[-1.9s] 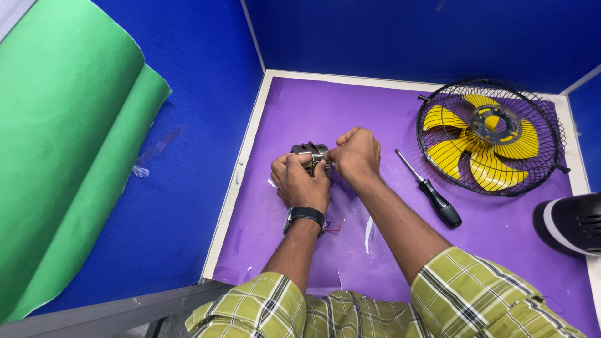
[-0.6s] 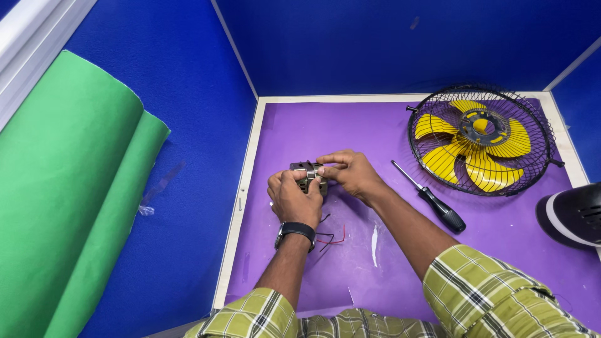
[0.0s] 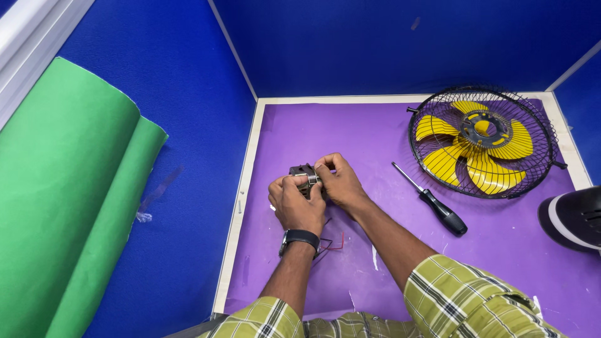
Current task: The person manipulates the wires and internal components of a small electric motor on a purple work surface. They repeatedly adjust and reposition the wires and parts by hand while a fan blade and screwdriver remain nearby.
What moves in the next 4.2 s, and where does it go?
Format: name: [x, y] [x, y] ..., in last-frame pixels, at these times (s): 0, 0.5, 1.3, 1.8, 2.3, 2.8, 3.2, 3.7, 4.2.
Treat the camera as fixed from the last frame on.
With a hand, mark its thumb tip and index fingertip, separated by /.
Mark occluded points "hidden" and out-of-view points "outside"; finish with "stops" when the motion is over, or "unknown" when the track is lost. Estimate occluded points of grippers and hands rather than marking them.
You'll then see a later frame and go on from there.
right hand: [316, 165]/[317, 165] [316, 157]/[332, 167] [316, 169]/[322, 168] [318, 171]/[324, 173] [320, 162]/[326, 173] [321, 175]/[325, 175] stops

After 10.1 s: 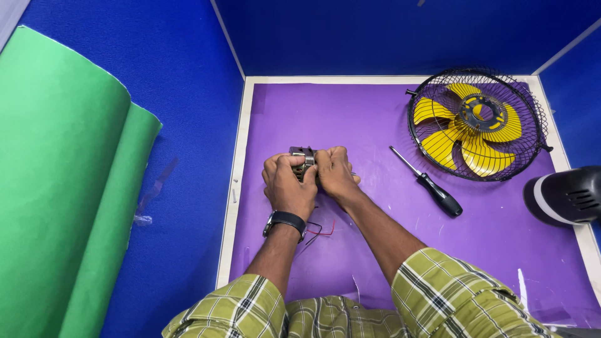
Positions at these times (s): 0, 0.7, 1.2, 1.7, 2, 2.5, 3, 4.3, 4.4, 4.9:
small metal electric motor with wires: [304, 162] [305, 164] [306, 162] [303, 161] [303, 162] [301, 162] [299, 166] [294, 171] [296, 171] [325, 166]
left hand: [315, 170]/[299, 162] [313, 168]/[299, 160] [314, 165]/[299, 158] [313, 165]/[300, 157] [314, 167]/[301, 157] [313, 170]/[300, 159] [311, 175]/[297, 165] [291, 168]/[276, 160] [289, 166]/[280, 160] [308, 171]/[305, 168]
right hand: [319, 151]/[327, 158] [319, 157]/[328, 162] [325, 150]/[325, 157] [321, 149]/[324, 160] [323, 148]/[325, 162] [320, 147]/[330, 156] [316, 153]/[324, 161] [321, 170]/[321, 174] [324, 169]/[323, 170] [338, 153]/[340, 153]

